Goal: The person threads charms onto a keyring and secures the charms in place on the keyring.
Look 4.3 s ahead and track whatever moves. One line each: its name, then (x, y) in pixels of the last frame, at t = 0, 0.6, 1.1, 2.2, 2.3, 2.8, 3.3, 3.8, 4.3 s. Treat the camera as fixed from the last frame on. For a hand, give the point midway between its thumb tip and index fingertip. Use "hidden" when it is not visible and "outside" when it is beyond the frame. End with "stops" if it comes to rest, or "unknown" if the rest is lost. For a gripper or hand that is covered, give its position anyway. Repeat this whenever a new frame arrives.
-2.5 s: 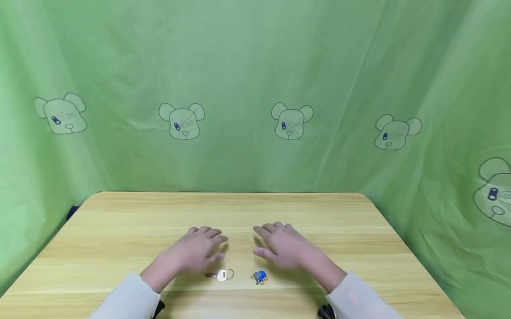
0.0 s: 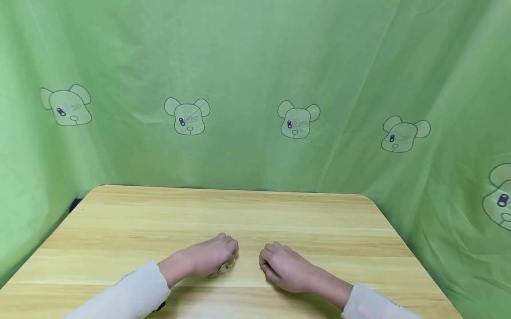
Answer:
metal keyring with key: (226, 266) (235, 245) (239, 233) (241, 218) stops
left hand: (241, 255) (248, 240) (252, 225) (255, 208) stops
right hand: (276, 265) (274, 245) (271, 227) (264, 210) stops

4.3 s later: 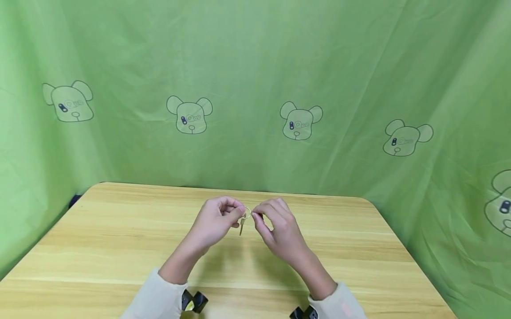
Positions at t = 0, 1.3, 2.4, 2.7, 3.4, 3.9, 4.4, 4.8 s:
metal keyring with key: (243, 221) (245, 219) (245, 223) (249, 219) (252, 217) (248, 217) (247, 214) (249, 211)
left hand: (256, 210) (256, 209) (260, 214) (262, 214) (265, 216) (260, 213) (258, 211) (260, 207)

